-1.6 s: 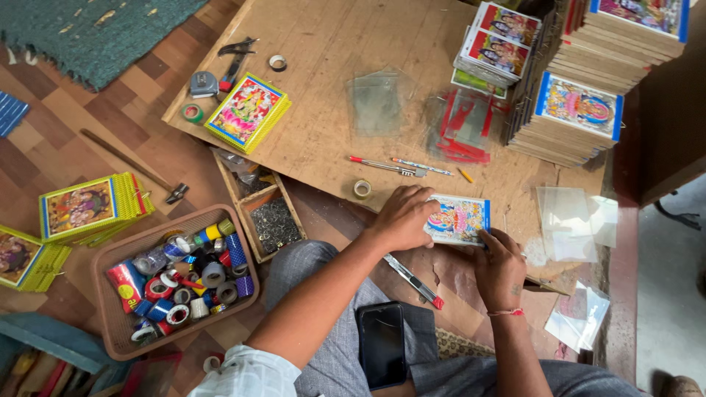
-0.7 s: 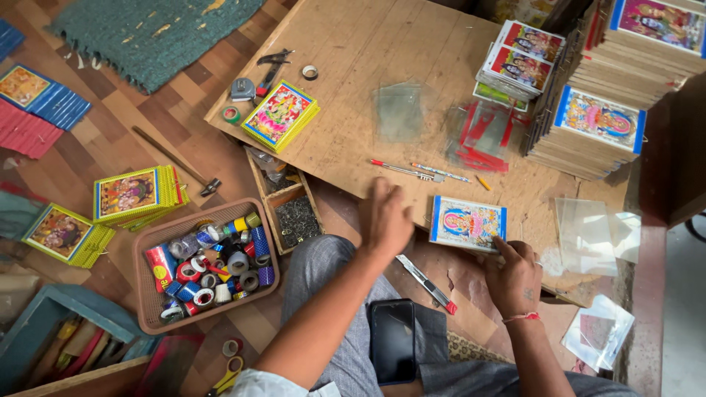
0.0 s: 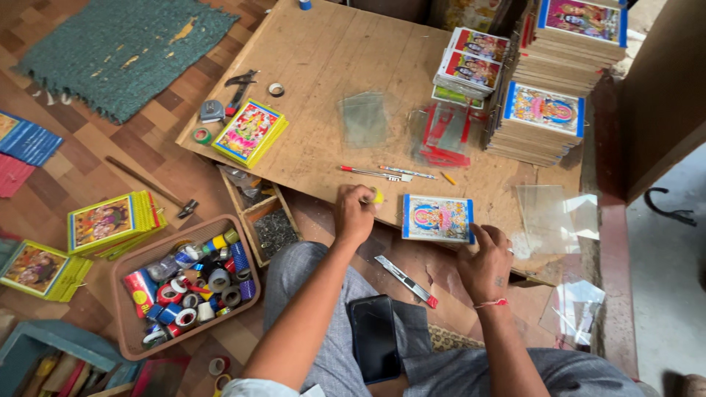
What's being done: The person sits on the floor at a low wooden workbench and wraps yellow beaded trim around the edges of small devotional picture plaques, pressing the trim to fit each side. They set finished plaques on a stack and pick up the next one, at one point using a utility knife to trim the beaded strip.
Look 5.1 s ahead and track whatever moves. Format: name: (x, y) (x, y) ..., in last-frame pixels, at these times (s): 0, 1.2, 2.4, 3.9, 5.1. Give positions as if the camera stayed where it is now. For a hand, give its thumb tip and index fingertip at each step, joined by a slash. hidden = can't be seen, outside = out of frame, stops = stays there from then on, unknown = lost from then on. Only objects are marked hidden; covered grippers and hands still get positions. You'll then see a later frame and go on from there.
roll of yellow patterned trim tape: (375, 197) (432, 243) (434, 255) stops
left hand: (372, 203)/(371, 196) (430, 253)/(424, 249) (402, 250)/(395, 246) (409, 260)/(398, 254) (406, 243)/(398, 243)
right hand: (467, 248)/(472, 226) (443, 247)/(440, 248) (474, 256)/(474, 260) stops

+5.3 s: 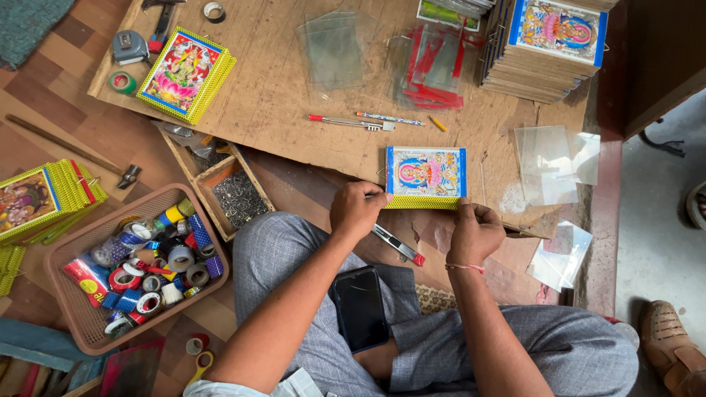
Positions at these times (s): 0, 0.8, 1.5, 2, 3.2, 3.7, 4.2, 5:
roll of yellow patterned trim tape: (424, 202) (428, 201) (427, 201) (428, 201) (432, 202) (434, 201) stops
left hand: (390, 196)/(382, 196) (390, 196)/(391, 170) (392, 197)/(392, 168) (392, 196)/(393, 167) (395, 195)/(396, 167) stops
right hand: (465, 198)/(465, 208) (471, 194)/(469, 195) (469, 193)/(469, 195) (472, 193)/(471, 195) (473, 202)/(472, 205) (474, 200)/(472, 205) (481, 200)/(477, 206) (474, 207)/(473, 209)

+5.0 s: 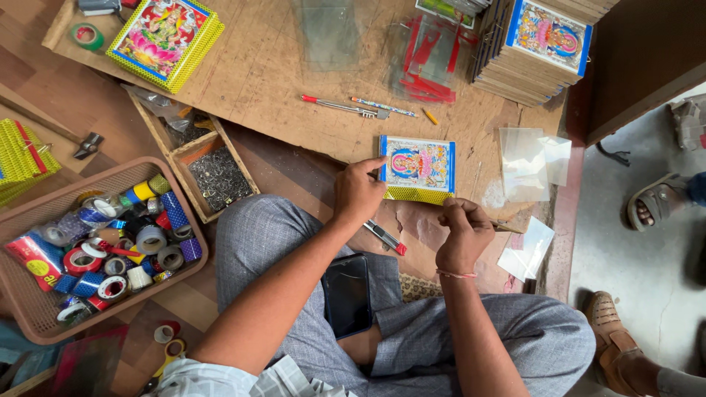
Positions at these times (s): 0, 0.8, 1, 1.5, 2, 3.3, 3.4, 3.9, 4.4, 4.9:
right hand: (452, 201)/(451, 203) (458, 204)/(459, 209) (463, 199)/(458, 206) (447, 199)/(445, 201) (452, 201)/(451, 208) (451, 194)/(451, 202) (451, 194)/(451, 202) (450, 192)/(456, 193) (450, 190)/(451, 188) (452, 187)/(452, 186)

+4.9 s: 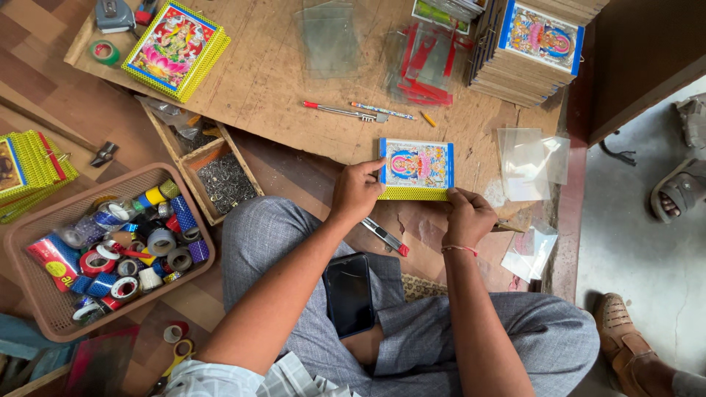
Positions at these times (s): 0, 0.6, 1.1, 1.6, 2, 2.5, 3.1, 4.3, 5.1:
blue-edged devotional picture plaque: (416, 165) (416, 165) (416, 165) (416, 165) (420, 166) (432, 169) (436, 161) (431, 164) (432, 165)
left hand: (382, 185)/(384, 156) (381, 186)/(384, 160) (381, 184)/(386, 160) (385, 185)/(387, 160) (387, 184)/(388, 159) (406, 196)/(402, 174) (413, 141)/(408, 116) (419, 132)/(418, 129) (416, 128)/(410, 135)
right hand: (455, 189)/(455, 189) (456, 191)/(455, 190) (396, 207)/(395, 184) (444, 216)/(445, 187) (444, 202)/(457, 195) (432, 183)/(436, 179) (459, 172)/(468, 162) (474, 168)/(474, 169) (473, 163)/(484, 154)

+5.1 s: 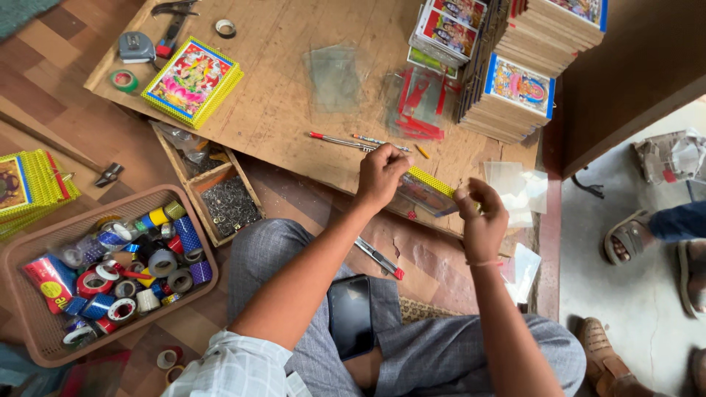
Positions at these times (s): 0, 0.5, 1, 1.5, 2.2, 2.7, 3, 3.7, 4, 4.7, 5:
blue-edged devotional picture plaque: (426, 193) (415, 193) (416, 192) (409, 188) (431, 196) (421, 189) (427, 196) (416, 197) stops
roll of yellow patterned trim tape: hidden hidden hidden hidden hidden hidden (441, 243) (413, 243) (412, 246) (385, 230) (386, 230)
left hand: (410, 159)/(403, 165) (408, 158)/(402, 167) (403, 176)/(417, 168) (444, 203)/(448, 197) (414, 182)/(407, 179) (399, 167)/(393, 160) (395, 180)/(375, 184) (392, 208)/(384, 214) (399, 272)/(407, 254) (375, 230)/(362, 226) (376, 228)/(366, 213)
right hand: (462, 192)/(471, 185) (425, 187)/(427, 177) (425, 192)/(424, 174) (466, 202)/(461, 196) (461, 197)/(466, 190) (448, 195)/(452, 186) (448, 217)/(442, 218) (428, 222)/(422, 219) (425, 220)/(417, 219) (424, 222)/(418, 222) (432, 226)/(423, 225)

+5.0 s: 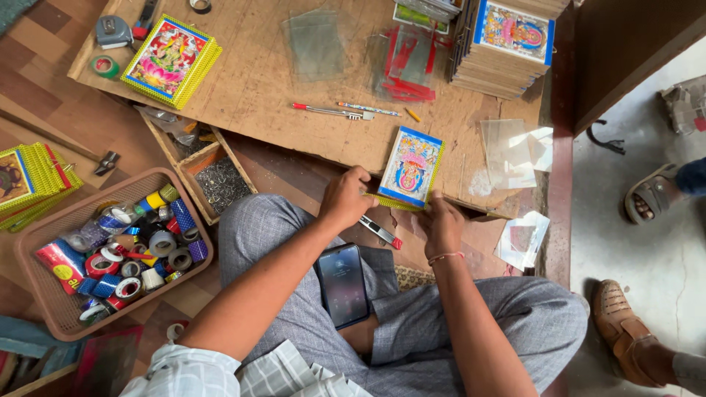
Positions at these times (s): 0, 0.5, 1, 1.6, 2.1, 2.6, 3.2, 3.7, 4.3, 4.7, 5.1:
blue-edged devotional picture plaque: (411, 167) (411, 167) (411, 167) (411, 167) (411, 167) (411, 167) (411, 167) (411, 167) (419, 172) (438, 145) (432, 148)
roll of yellow patterned trim tape: (388, 202) (392, 204) (392, 204) (391, 203) (394, 203) (395, 203) (391, 202) (389, 206) (399, 213) hidden hidden
left hand: (376, 200)/(366, 186) (380, 198)/(375, 195) (381, 197)/(376, 197) (382, 194)/(375, 197) (382, 198)/(376, 197) (384, 197)/(378, 197) (382, 197)/(378, 195) (385, 200)/(385, 199) (398, 222)/(398, 214) (390, 165)/(380, 148) (421, 145)/(412, 128)
right hand: (436, 195)/(427, 196) (423, 212)/(428, 207) (426, 208)/(428, 207) (424, 207)/(429, 205) (424, 211)/(429, 206) (426, 209)/(429, 208) (427, 207)/(432, 201) (419, 198)/(434, 195) (409, 201)/(412, 197) (461, 177)/(470, 170) (454, 149)/(452, 148)

